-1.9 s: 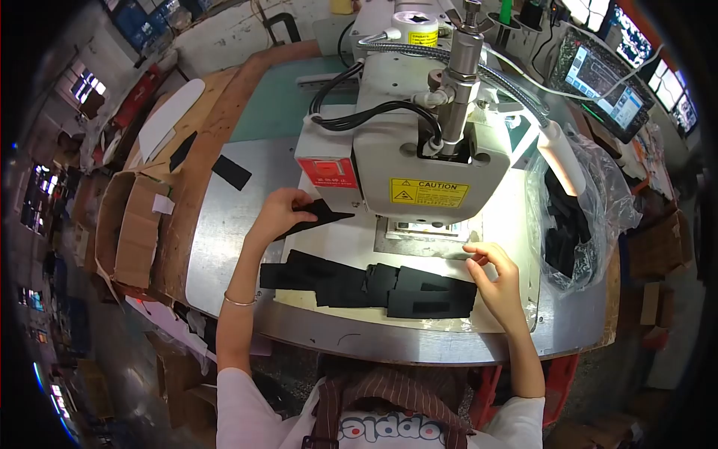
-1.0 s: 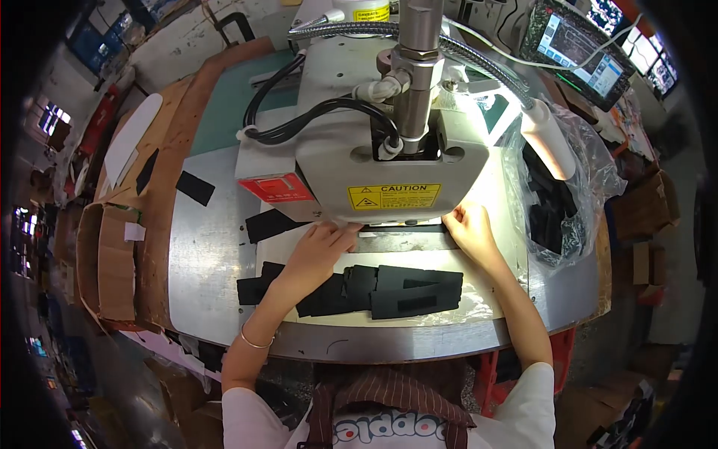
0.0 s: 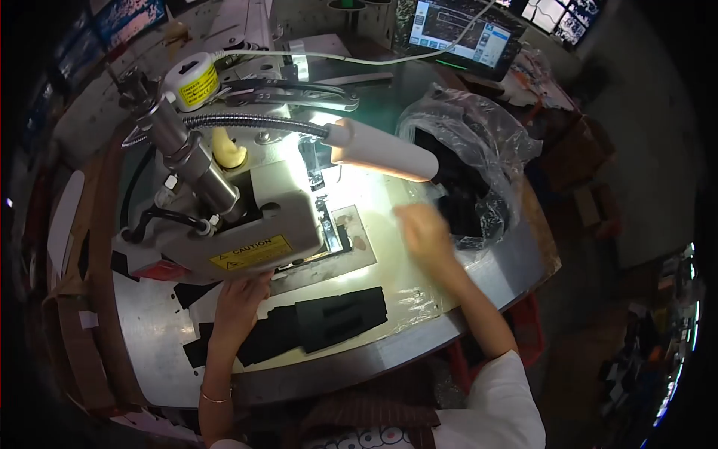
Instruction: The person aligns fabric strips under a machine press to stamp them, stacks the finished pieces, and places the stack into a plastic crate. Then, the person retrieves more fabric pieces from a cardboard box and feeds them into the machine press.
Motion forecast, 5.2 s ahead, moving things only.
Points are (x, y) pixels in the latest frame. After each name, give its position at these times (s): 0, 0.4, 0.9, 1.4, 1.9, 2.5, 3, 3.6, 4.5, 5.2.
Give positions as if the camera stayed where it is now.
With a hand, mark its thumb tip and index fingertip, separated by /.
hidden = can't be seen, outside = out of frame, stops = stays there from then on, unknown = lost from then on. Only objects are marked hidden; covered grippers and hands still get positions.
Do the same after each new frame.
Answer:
black fabric piece: (121, 265) (121, 265) (121, 265) (121, 265) (121, 265) (121, 265) (121, 265) (129, 266) (223, 306) (229, 290)
left hand: (258, 296)/(270, 276) (254, 298)/(268, 275) (265, 298)/(277, 281) (282, 288)/(291, 280) (289, 285)/(308, 266) (287, 285)/(309, 254) (273, 289)/(282, 266) (138, 266)/(131, 252) (228, 300)/(226, 289) (219, 286)/(212, 277)
right hand: (404, 226)/(399, 213) (454, 176)/(449, 165) (333, 225)/(339, 224) (313, 246)/(321, 243) (328, 272)/(325, 251) (328, 274)/(323, 255) (332, 344)/(301, 305) (336, 334)/(305, 304) (355, 239)/(350, 233) (341, 234)/(343, 221)

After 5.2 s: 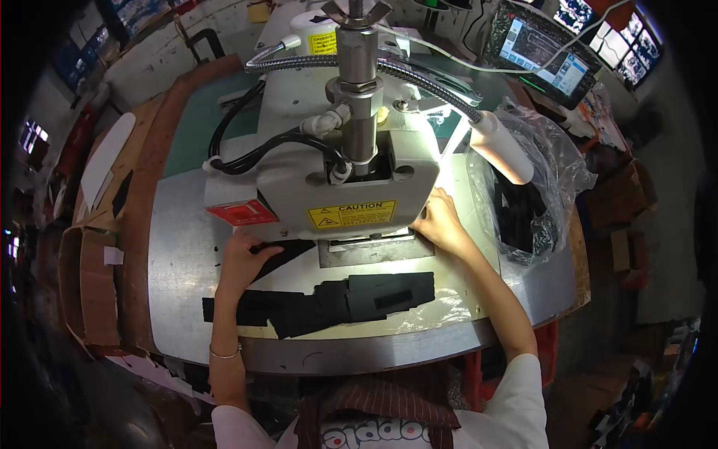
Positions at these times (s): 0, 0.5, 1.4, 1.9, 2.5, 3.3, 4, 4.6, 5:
black fabric piece: (370, 238) (416, 290) (389, 294) stops
black fabric piece: (280, 254) (289, 277) (369, 240) stops
left hand: (270, 249)/(264, 238) (278, 270)/(285, 258) (309, 268)/(330, 245) (309, 272)/(320, 264) (307, 267)/(331, 245) (346, 260)/(344, 251) (343, 258)/(370, 235) (348, 258)/(380, 232) (335, 260)/(362, 235)
right hand: (405, 221)/(410, 209) (460, 291)/(456, 278) (408, 224)/(413, 224) (415, 259)/(414, 237) (514, 221)/(517, 221) (382, 228)/(390, 234) (380, 259)/(383, 238) (392, 258)/(389, 240) (381, 323)/(370, 276)

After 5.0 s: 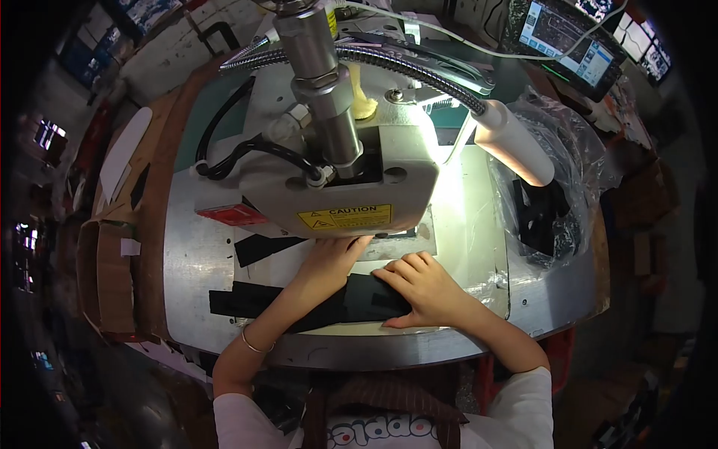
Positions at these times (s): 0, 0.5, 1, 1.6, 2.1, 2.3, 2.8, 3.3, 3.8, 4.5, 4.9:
black fabric piece: (381, 296) (381, 293) (375, 295) (355, 304) (380, 300) (380, 300) (380, 300) hidden hidden hidden hidden
black fabric piece: (377, 237) (377, 237) (377, 237) (377, 237) (377, 237) (385, 234) (459, 233) (411, 297) stops
black fabric piece: (264, 248) (264, 248) (280, 252) (297, 245) (293, 252) (299, 252) (293, 265) (382, 255) (383, 235) (384, 239) (390, 237)
stack of black fabric pieces: (331, 305) (322, 300) (328, 307) (310, 314) (344, 309) stops
left hand: (345, 256)/(373, 231) (275, 265)/(281, 250) (293, 261)/(287, 246) (273, 245)/(277, 237) (281, 258)/(288, 256) (283, 258)/(291, 255) (283, 256)/(285, 252) (332, 260)/(333, 248) (316, 267)/(328, 260) stops
right hand: (388, 322)/(379, 274) (391, 314)/(381, 272) (385, 319)/(372, 276) (367, 312)/(356, 275) (443, 210)/(442, 204) (428, 219)/(430, 204) (501, 240)/(507, 235) (422, 251)/(431, 262) (424, 219)/(431, 222) (434, 253)/(430, 239) (445, 254)/(438, 240)

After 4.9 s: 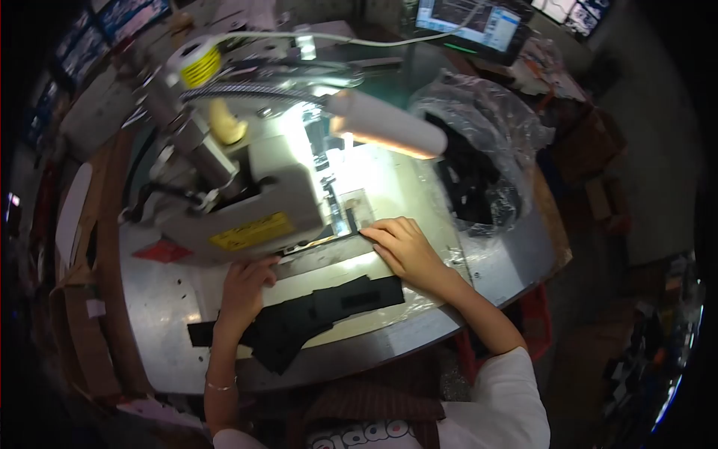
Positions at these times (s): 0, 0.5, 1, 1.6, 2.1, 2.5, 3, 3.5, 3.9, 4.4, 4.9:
black fabric piece: (359, 297) (359, 297) (359, 297) (359, 297) (359, 297) (359, 297) (359, 297) (348, 300) (354, 299) (348, 285) (309, 315)
stack of black fabric pieces: (294, 320) (294, 320) (294, 320) (294, 320) (294, 320) (294, 320) (294, 320) (294, 320) (294, 320) (294, 320) (269, 334)
left hand: (260, 283)/(267, 281) (271, 284)/(279, 282) (288, 274)/(296, 268) (289, 272)/(296, 268) (292, 266)/(297, 262) (292, 267)/(307, 248) (308, 270)/(322, 236) (296, 272)/(311, 241) (287, 267)/(289, 252) (319, 283)/(315, 273) (216, 344)/(205, 322)
right hand: (379, 248)/(368, 236) (465, 175)/(461, 168) (315, 229)/(323, 224) (317, 233)/(323, 226) (313, 233)/(319, 226) (330, 255)/(329, 239) (340, 257)/(332, 241) (364, 316)/(347, 283) (360, 307)/(339, 299) (344, 263)/(333, 296) (326, 335)/(301, 299)

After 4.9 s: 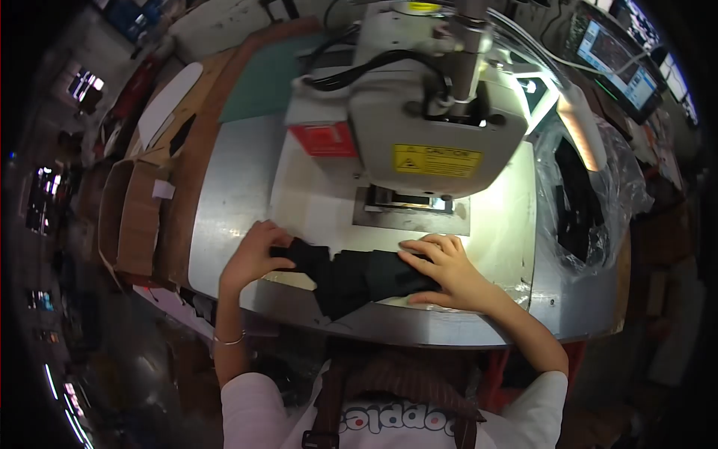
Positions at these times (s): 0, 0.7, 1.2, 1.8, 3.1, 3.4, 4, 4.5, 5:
black fabric piece: (409, 208) (409, 208) (409, 208) (409, 208) (409, 208) (409, 208) (445, 205) (482, 252) (502, 266)
stack of black fabric pieces: (353, 275) (374, 274) (370, 272) (373, 265) (348, 255) (373, 256) (363, 255) (345, 253) (345, 253)
left hand: (287, 266)/(287, 240) (358, 302)/(357, 278) (340, 249)/(358, 230) (343, 250)/(360, 228) (349, 290)/(351, 217) (362, 288)/(364, 238) (360, 287)/(376, 219) (438, 283)/(456, 264) (472, 276)/(470, 269)
right hand: (411, 298)/(404, 254) (410, 302)/(399, 265) (406, 306)/(408, 276) (396, 299)/(403, 266) (357, 271)/(359, 231) (481, 201)/(489, 182) (470, 194)/(477, 186) (504, 286)/(506, 282) (532, 254)/(528, 246)

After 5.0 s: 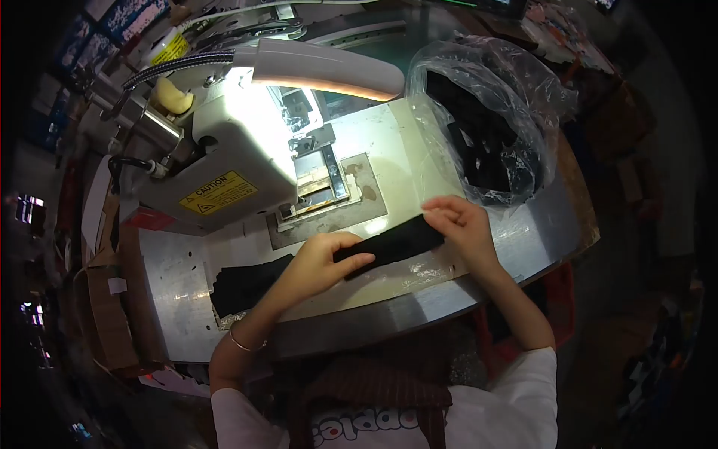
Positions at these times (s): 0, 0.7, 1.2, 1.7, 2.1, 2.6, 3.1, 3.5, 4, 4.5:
black fabric piece: (393, 242) (269, 288) hidden hidden hidden hidden hidden hidden hidden hidden
stack of black fabric pieces: (252, 285) (262, 284) (260, 292) (251, 286) (299, 281) (339, 269) (358, 243) (368, 233) (365, 242) (339, 261)
left hand: (368, 263)/(367, 256) (240, 304)/(241, 285) (252, 312)/(241, 269) (238, 312)/(209, 261) (290, 318)/(238, 253) (318, 296)/(306, 245) (356, 286)/(352, 251) (393, 260)/(382, 214) (378, 237)/(388, 215) (316, 246)/(340, 240)
right hand: (427, 215)/(420, 207) (294, 306)/(298, 278) (272, 310)/(253, 267) (284, 298)/(261, 269) (332, 290)/(301, 244) (362, 291)/(355, 241) (373, 282)/(373, 230) (383, 287)/(399, 235) (425, 261)/(419, 238) (390, 245)/(362, 226)

